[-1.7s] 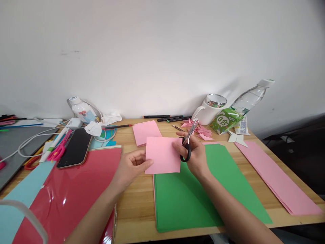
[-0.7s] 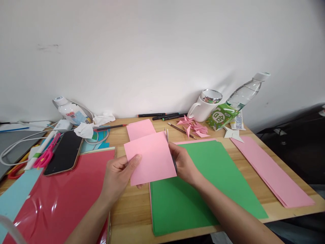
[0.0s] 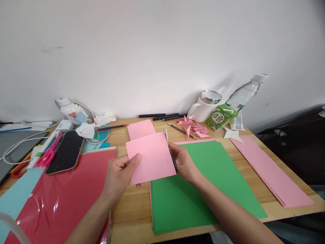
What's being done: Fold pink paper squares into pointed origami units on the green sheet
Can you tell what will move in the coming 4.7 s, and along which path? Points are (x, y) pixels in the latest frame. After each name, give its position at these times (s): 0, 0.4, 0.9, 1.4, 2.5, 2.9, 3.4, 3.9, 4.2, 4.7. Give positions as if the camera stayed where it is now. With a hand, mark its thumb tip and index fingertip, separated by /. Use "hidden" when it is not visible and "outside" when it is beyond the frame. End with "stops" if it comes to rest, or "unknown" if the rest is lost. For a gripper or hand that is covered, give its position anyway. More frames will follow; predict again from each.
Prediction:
black-handled scissors: (170, 150) (170, 150) (172, 148) (185, 141) (172, 136) (171, 133) stops
pink paper square: (151, 158) (151, 158) (142, 149) (151, 146) (144, 143) (144, 143) (149, 152) (154, 153) (154, 153) (154, 161)
left hand: (142, 157)/(142, 170) (142, 158)/(143, 170) (135, 152)/(138, 160) (146, 157)/(147, 169) (138, 153)/(138, 157) (140, 152)/(141, 156) (151, 161)/(147, 146) (151, 158)/(150, 161) (147, 155)/(145, 165) (154, 171)/(144, 139)
right hand: (157, 165)/(159, 155) (157, 164)/(159, 156) (160, 153)/(162, 148) (172, 140)/(174, 136) (173, 138)/(175, 136) (162, 150)/(158, 142) (164, 156)/(165, 155) (163, 150)/(161, 150) (163, 150)/(164, 153) (160, 160)/(156, 155)

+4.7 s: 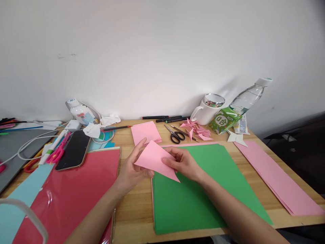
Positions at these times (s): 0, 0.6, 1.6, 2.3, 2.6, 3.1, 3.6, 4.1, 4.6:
left hand: (157, 170)/(147, 139) (154, 160)/(150, 154) (151, 158)/(152, 155) (148, 156)/(151, 154) stops
right hand: (163, 160)/(158, 156) (157, 168)/(160, 166) (163, 160)/(165, 157) (162, 160)/(165, 158) (163, 159)/(165, 157) (164, 156)/(166, 156) (164, 156)/(167, 157) (164, 155)/(170, 159) (164, 155)/(170, 159)

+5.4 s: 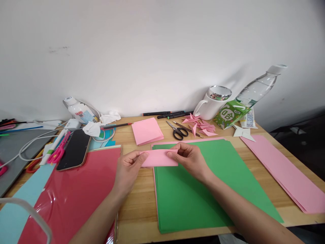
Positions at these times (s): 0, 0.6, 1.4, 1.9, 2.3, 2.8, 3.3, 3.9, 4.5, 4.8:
pink paper square: (158, 158) (163, 166) (164, 173) (160, 161) (163, 159) (162, 158) (168, 180) (164, 206) (161, 196) (164, 179)
left hand: (149, 154)/(151, 155) (153, 159)/(155, 162) (158, 161)/(158, 161) (164, 165)/(161, 168) (163, 162)/(164, 166) (162, 162)/(149, 177) (169, 177)/(148, 183) (164, 197)/(148, 190) (162, 190)/(140, 186) (164, 174)/(150, 183)
right hand: (167, 154)/(172, 156) (165, 160)/(165, 160) (163, 164)/(166, 168) (165, 156)/(167, 160) (167, 153)/(169, 157) (166, 156)/(167, 157) (161, 176)/(158, 158) (165, 191)/(164, 190) (172, 161)/(167, 157) (165, 171)/(168, 167)

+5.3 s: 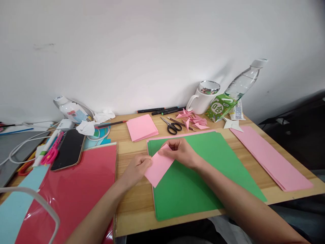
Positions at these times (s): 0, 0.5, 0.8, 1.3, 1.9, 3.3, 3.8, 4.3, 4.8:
pink paper square: (160, 165) (168, 145) (163, 166) (153, 154) (153, 158) (158, 159) (156, 161) (156, 153) (154, 160)
left hand: (156, 161)/(151, 173) (143, 150)/(145, 160) (160, 159)/(156, 168) (150, 150)/(151, 151) (150, 152)/(151, 155) (166, 173)/(155, 143) (152, 158)/(155, 156) (157, 169)/(159, 150) (157, 155)/(157, 152)
right hand: (160, 154)/(164, 154) (170, 137)/(172, 139) (161, 154)/(159, 143) (157, 161)/(162, 159) (157, 154)/(161, 156) (153, 159)/(151, 150) (161, 156)/(160, 154) (160, 145)/(159, 143) (159, 152)/(158, 146)

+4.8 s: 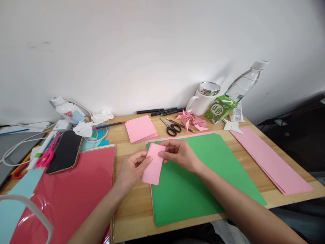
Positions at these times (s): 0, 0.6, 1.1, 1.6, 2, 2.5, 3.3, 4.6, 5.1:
pink paper square: (153, 163) (154, 168) (153, 170) (153, 171) (153, 171) (153, 172) (155, 169) (156, 173) (156, 166)
left hand: (156, 158)/(157, 155) (156, 160)/(157, 155) (154, 157)/(156, 158) (154, 158)/(156, 158) (153, 157)/(155, 158) (155, 158)/(157, 157) (160, 166)/(160, 159) (149, 153)/(146, 167) (156, 157)/(152, 173)
right hand: (158, 155)/(157, 149) (157, 159)/(159, 153) (157, 159)/(160, 158) (157, 160)/(159, 158) (157, 159)/(159, 158) (156, 160)/(160, 158) (158, 156)/(160, 156) (159, 174)/(162, 164) (160, 169)/(162, 159)

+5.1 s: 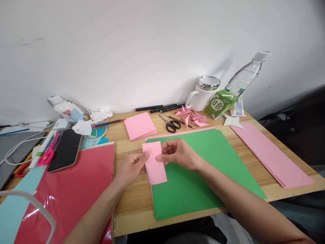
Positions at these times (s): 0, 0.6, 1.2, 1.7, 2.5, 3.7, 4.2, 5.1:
pink paper square: (154, 163) (156, 156) (155, 154) (154, 154) (155, 154) (157, 153) (157, 151) (166, 156)
left hand: (154, 154)/(150, 169) (160, 161)/(160, 162) (158, 158)/(159, 158) (162, 165)/(161, 160) (163, 167)/(160, 162) (160, 167)/(159, 161) (157, 161)/(154, 153) (156, 168)/(164, 168)
right hand: (158, 165)/(160, 155) (158, 157)/(164, 150) (158, 154)/(162, 148) (157, 153)/(162, 148) (157, 152)/(162, 149) (160, 144)/(164, 145) (166, 151)/(169, 146) (175, 158)/(177, 150)

